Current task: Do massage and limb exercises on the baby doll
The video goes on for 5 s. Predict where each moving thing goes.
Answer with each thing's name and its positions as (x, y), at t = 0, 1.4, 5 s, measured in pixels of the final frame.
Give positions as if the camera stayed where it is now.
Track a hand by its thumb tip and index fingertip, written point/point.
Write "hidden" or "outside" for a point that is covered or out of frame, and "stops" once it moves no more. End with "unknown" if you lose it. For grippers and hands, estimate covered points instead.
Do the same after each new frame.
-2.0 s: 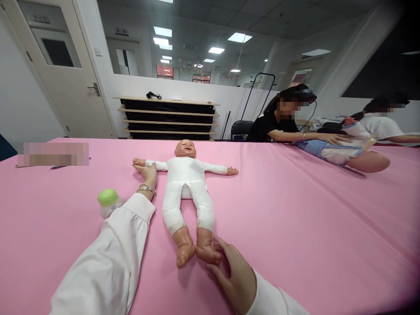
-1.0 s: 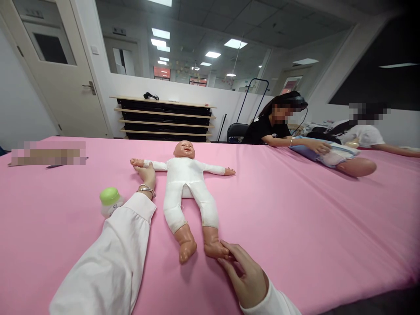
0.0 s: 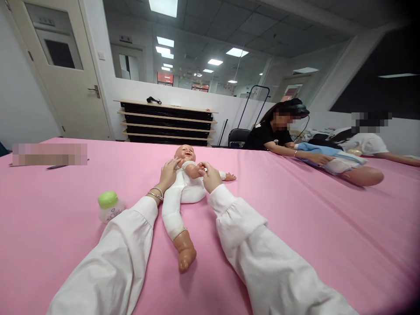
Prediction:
left hand: (176, 167)/(182, 159) (161, 166)/(147, 164) (168, 162)/(160, 150)
right hand: (202, 169)/(199, 167) (224, 263)/(221, 246) (221, 184)/(218, 178)

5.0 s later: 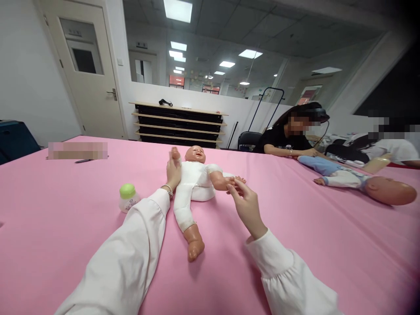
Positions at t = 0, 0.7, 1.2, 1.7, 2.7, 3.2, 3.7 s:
baby doll with white cloth body: (193, 184) (196, 182) (198, 185) (198, 184) (201, 182) (201, 183) (199, 181)
left hand: (178, 161)/(171, 150) (172, 168)/(167, 163) (164, 166)/(164, 164) (163, 166)/(163, 166) unknown
right hand: (228, 183)/(226, 178) (239, 194)/(234, 189) (251, 217)/(248, 207) (242, 226)/(241, 216) (226, 243)/(226, 221) (222, 234)/(224, 215) (221, 200)/(223, 188)

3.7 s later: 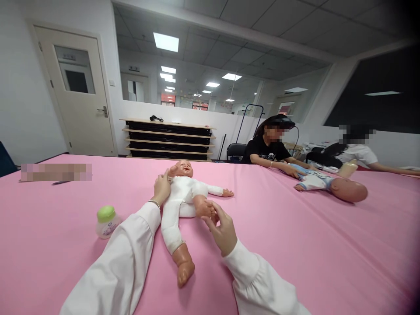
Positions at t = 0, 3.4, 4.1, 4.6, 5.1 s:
left hand: (170, 179)/(170, 172) (160, 181)/(151, 169) (159, 180)/(151, 171) unknown
right hand: (203, 215)/(205, 202) (200, 237)/(200, 219) (209, 244)/(209, 231) (200, 290)/(201, 259) (216, 211)/(208, 215)

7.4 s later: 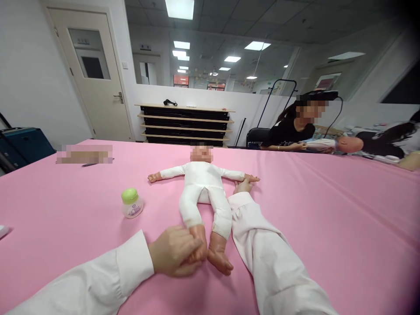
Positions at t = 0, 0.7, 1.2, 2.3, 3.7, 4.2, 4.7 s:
left hand: (197, 254)/(200, 245) (204, 268)/(202, 244) (196, 227)/(203, 214) (201, 260)/(205, 247) (201, 259)/(205, 245) (200, 254)/(204, 239) (198, 220)/(200, 207)

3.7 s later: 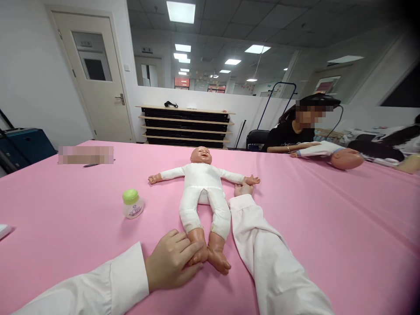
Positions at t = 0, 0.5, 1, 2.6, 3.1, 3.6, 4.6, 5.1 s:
left hand: (200, 259)/(204, 245) (199, 254)/(203, 240) (197, 221)/(199, 208) (204, 270)/(213, 259) (202, 263)/(212, 252) (195, 207)/(202, 198) (199, 267)/(209, 256) (201, 271)/(207, 256)

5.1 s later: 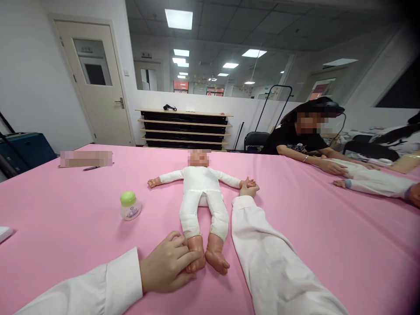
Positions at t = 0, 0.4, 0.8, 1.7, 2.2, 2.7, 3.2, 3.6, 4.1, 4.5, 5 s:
left hand: (195, 270)/(201, 255) (194, 269)/(202, 257) (198, 278)/(202, 254) (195, 237)/(199, 226) (190, 273)/(194, 260) (174, 197)/(178, 186) (161, 181)/(159, 178) (166, 188)/(160, 187) (167, 164)/(162, 163) (207, 164)/(204, 160) (176, 160)/(174, 158)

